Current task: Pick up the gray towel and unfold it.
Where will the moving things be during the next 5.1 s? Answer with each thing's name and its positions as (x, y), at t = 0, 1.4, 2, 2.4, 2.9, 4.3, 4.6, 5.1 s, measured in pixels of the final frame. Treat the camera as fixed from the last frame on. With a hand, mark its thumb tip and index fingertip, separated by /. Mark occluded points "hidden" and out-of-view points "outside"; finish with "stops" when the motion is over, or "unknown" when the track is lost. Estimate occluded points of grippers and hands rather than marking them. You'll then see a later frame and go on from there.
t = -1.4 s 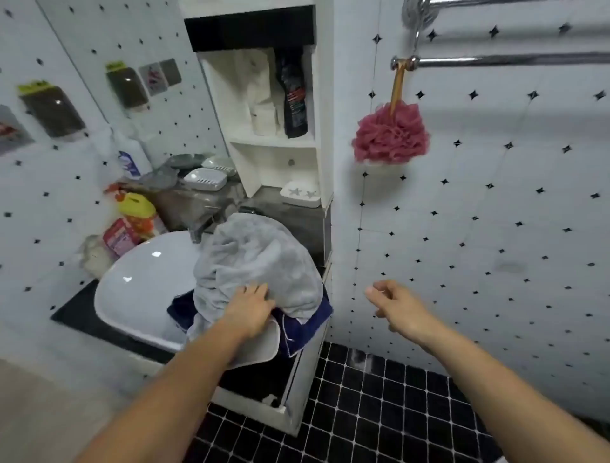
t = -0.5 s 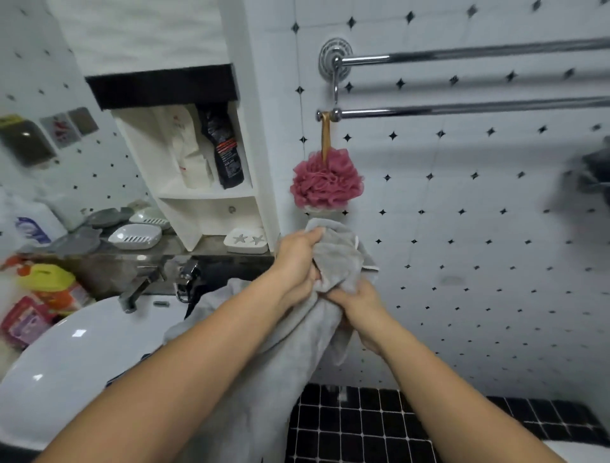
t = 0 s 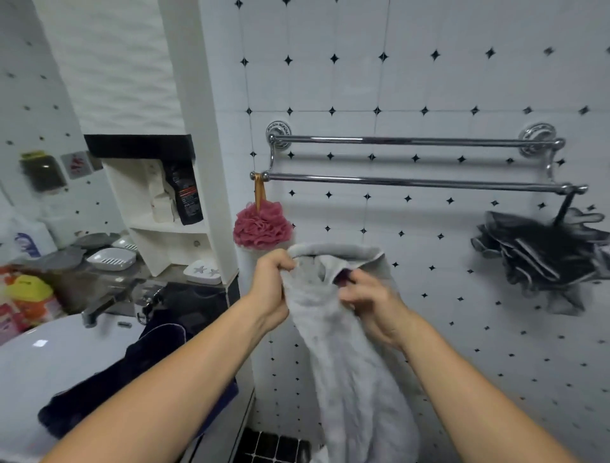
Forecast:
gray towel: (351, 358) (308, 317) (355, 349) (363, 345) (356, 355) (381, 382) (345, 387) (298, 375)
left hand: (296, 268)/(319, 258) (311, 205)/(312, 227) (362, 219)/(354, 223) (329, 195)/(329, 205) (295, 197)/(293, 201) (361, 291)/(358, 263) (344, 284)/(355, 278) (319, 275)/(319, 265)
right hand: (338, 292)/(322, 274) (375, 279)/(375, 279) (348, 285)/(352, 277) (432, 364)/(434, 366) (493, 394)/(502, 410) (369, 272)/(369, 280) (344, 312)/(345, 289) (338, 279)/(330, 269)

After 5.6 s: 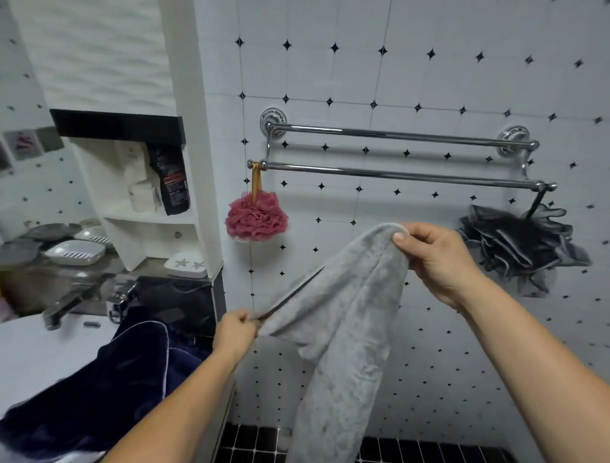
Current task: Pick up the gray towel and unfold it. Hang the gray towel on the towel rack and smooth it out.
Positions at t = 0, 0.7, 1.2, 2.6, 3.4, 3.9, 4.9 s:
gray towel: (348, 334) (368, 366) (360, 362) (329, 385) (329, 371) (324, 351) (372, 223)
left hand: (258, 328)/(265, 330) (256, 315)/(271, 323) (261, 324)/(252, 306) (265, 308)/(264, 301) (278, 274)/(269, 265) (255, 251)/(261, 247) (313, 181)/(314, 184)
right hand: (392, 238)/(388, 238) (445, 271)/(446, 273) (444, 274)/(443, 272) (401, 308)/(402, 303) (417, 301)/(414, 300) (433, 271)/(435, 272) (443, 205)/(442, 202)

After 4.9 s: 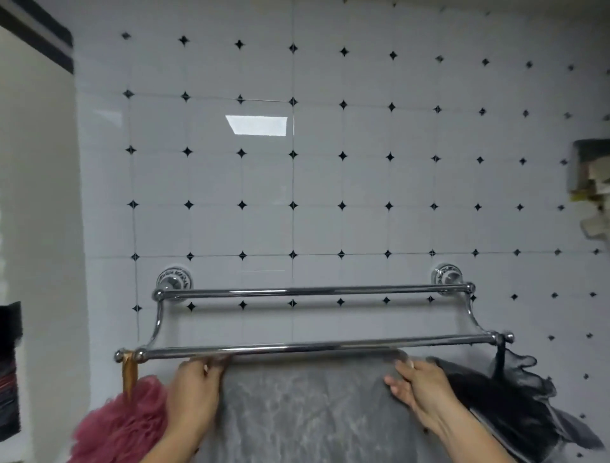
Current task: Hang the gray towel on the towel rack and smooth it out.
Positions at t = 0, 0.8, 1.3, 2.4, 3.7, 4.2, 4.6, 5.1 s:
gray towel: (310, 410) (317, 327) (317, 334) (325, 387) (336, 401) (335, 397) (318, 408) (312, 399)
left hand: (224, 355)/(227, 359) (220, 285)/(228, 271) (233, 289)/(225, 284) (244, 393)/(241, 416) (231, 321)/(234, 330) (257, 299)/(253, 302) (221, 286)/(227, 297) (229, 307)/(226, 302)
right hand: (396, 367)/(393, 363) (402, 282)/(386, 272) (394, 281)/(410, 281) (395, 377)/(387, 394) (432, 319)/(433, 341) (401, 296)/(412, 300) (399, 288)/(417, 288) (387, 286)/(401, 286)

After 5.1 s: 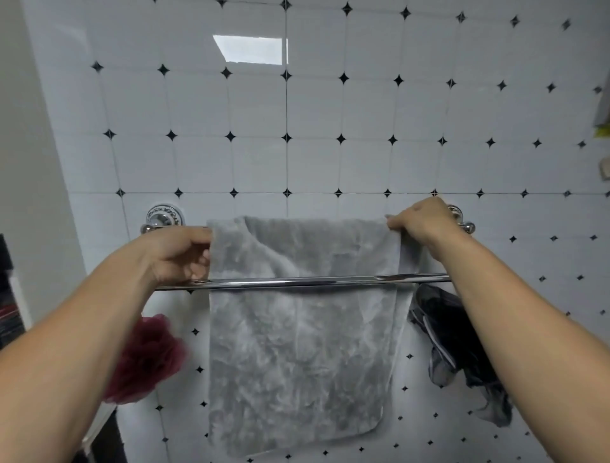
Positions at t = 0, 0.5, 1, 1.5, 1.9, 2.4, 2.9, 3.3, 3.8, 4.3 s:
gray towel: (303, 329) (307, 322) (310, 325) (299, 322) (316, 326) (310, 319) (312, 327) (314, 322) (321, 317) (323, 321)
left hand: (220, 244)/(215, 239) (187, 247)/(196, 242) (216, 233)/(208, 230) (229, 231)/(225, 226) (219, 228)/(212, 246) (210, 231)/(195, 247) (217, 231)/(210, 228) (197, 221)/(204, 224) (224, 215)/(221, 223) (227, 228)/(230, 227)
right hand: (384, 225)/(398, 226) (403, 219)/(412, 218) (411, 223)/(418, 220) (413, 226)/(418, 228) (413, 220)/(425, 225) (411, 241)/(422, 239) (411, 237)/(420, 244) (431, 222)/(432, 230) (423, 208)/(424, 213) (433, 211)/(434, 226)

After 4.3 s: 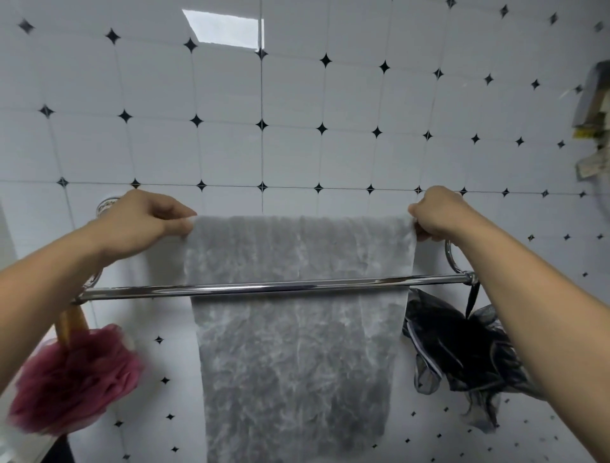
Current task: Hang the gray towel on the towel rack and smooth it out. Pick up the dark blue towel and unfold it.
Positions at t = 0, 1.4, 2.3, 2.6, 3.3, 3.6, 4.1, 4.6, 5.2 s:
gray towel: (300, 329) (296, 317) stops
left hand: (192, 226)/(195, 224) (223, 392)/(191, 364) outside outside outside outside outside outside outside
right hand: (418, 209)/(418, 226) (361, 382)/(382, 360) outside outside outside outside outside outside outside

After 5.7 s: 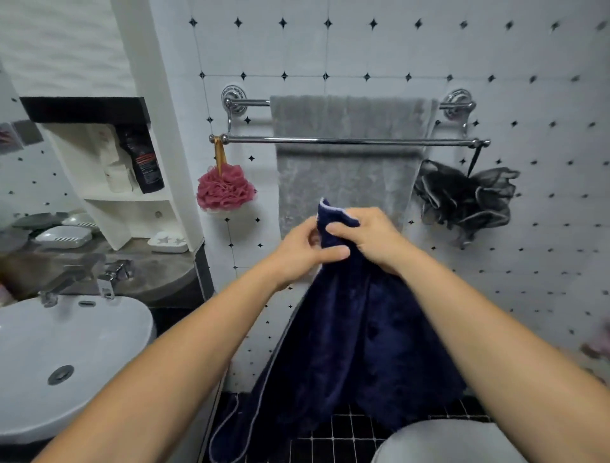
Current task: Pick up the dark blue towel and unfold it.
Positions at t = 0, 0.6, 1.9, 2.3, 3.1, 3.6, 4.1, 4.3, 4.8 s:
dark blue towel with white trim: (348, 344) (344, 323) (316, 315) (304, 318) (302, 337) (295, 350) (297, 358) (293, 346) (300, 337)
left hand: (341, 256)/(336, 229) (314, 188)/(317, 180) (294, 232)/(297, 230) (287, 228)/(289, 236) (302, 246)/(301, 258) (299, 255)/(300, 258) (301, 267)/(302, 266) (311, 279)/(297, 245) (318, 261)/(300, 256)
right hand: (329, 228)/(325, 226) (394, 316)/(404, 321) (377, 288)/(378, 284) (349, 257)/(344, 248) (308, 255)/(299, 251) (298, 274)/(298, 261) (327, 275)/(311, 266) (327, 265)/(313, 257) (325, 259)/(319, 254)

